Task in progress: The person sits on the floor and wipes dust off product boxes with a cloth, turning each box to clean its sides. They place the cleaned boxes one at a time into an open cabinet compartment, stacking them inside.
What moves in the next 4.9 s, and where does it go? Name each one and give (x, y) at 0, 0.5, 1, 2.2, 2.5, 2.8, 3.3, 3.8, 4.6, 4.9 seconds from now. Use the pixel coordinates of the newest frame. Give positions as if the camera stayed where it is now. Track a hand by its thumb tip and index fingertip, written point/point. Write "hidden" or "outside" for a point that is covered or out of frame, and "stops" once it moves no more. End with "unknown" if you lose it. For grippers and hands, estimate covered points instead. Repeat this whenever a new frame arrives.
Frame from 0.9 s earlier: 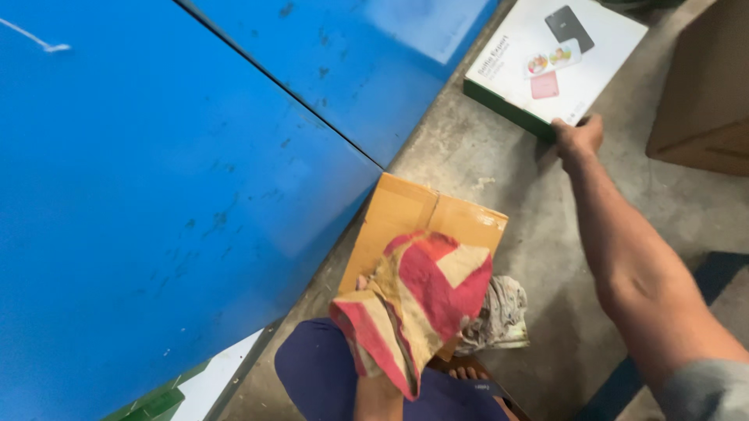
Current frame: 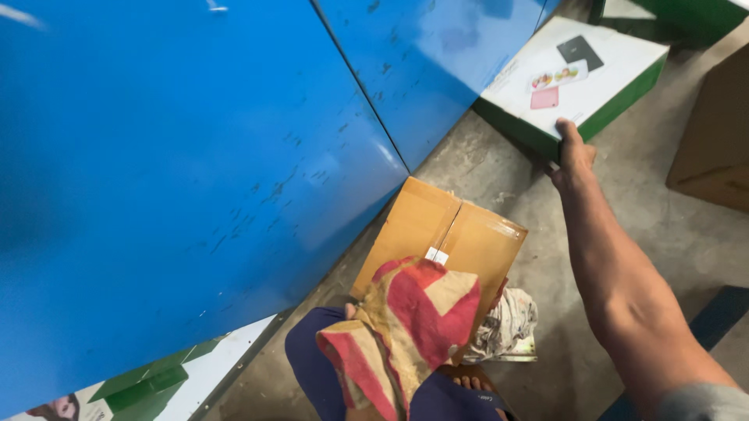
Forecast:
white and green Selfie Expert phone box: (570, 84) (554, 133) (400, 260) (481, 311) (362, 279) (521, 308) (554, 262) (571, 269) (589, 151) (547, 133)
red and yellow dusting cloth: (400, 327) (384, 291) (514, 332) (341, 263) (490, 408) (368, 289) (380, 252) (338, 264) (484, 297) (407, 287)
left hand: (340, 318)/(367, 307) (340, 282)/(369, 269) (544, 332)/(519, 251) (341, 253)/(346, 223) outside/(444, 307) (343, 276)/(341, 213) (397, 229)/(418, 207) (393, 275)/(366, 229) (524, 305)/(494, 257) (403, 276)/(393, 215)
right hand: (560, 117)/(567, 129) (605, 193)/(644, 170) (532, 362)/(543, 276) (546, 394)/(591, 291) (545, 379)/(593, 289) (596, 395)/(672, 298) (710, 407)/(716, 265) outside (737, 374)/(684, 217) outside/(703, 212)

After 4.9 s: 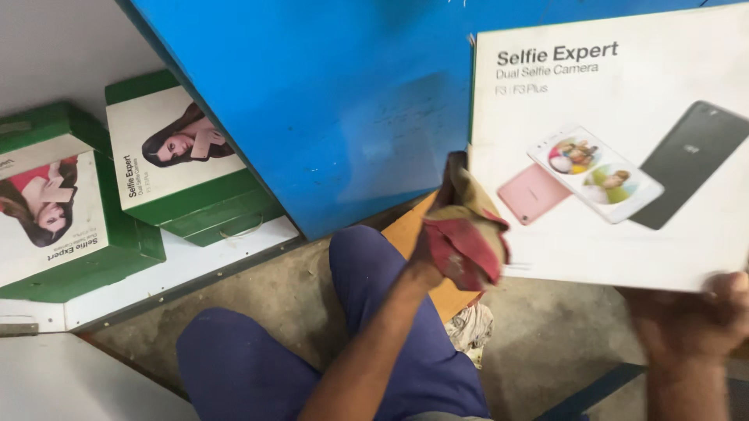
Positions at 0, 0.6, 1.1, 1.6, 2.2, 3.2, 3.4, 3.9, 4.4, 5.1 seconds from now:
white and green Selfie Expert phone box: (614, 152) (621, 190) (603, 166) (580, 220) (597, 162) (512, 220) (481, 240) (471, 238) (468, 194) (518, 154)
red and yellow dusting cloth: (466, 228) (432, 204) (499, 198) (536, 101) (595, 228) (489, 211) (541, 115) (569, 191) (546, 258) (564, 259)
left hand: (476, 213)/(476, 179) (466, 235)/(471, 217) (549, 242)/(494, 165) (549, 168)/(543, 86) (606, 297)/(620, 236) (418, 238)/(407, 216) (441, 259)/(395, 209) (454, 265)/(403, 195) (416, 227)/(374, 176) (436, 208)/(406, 176)
right hand: (713, 269)/(673, 223) (737, 229)/(706, 179) (668, 263)/(663, 215) (664, 273)/(648, 223) (682, 256)/(645, 214) (439, 271)/(434, 221) (497, 164)/(489, 128) (516, 155)/(488, 144) (580, 194)/(539, 206) (583, 259)/(552, 233)

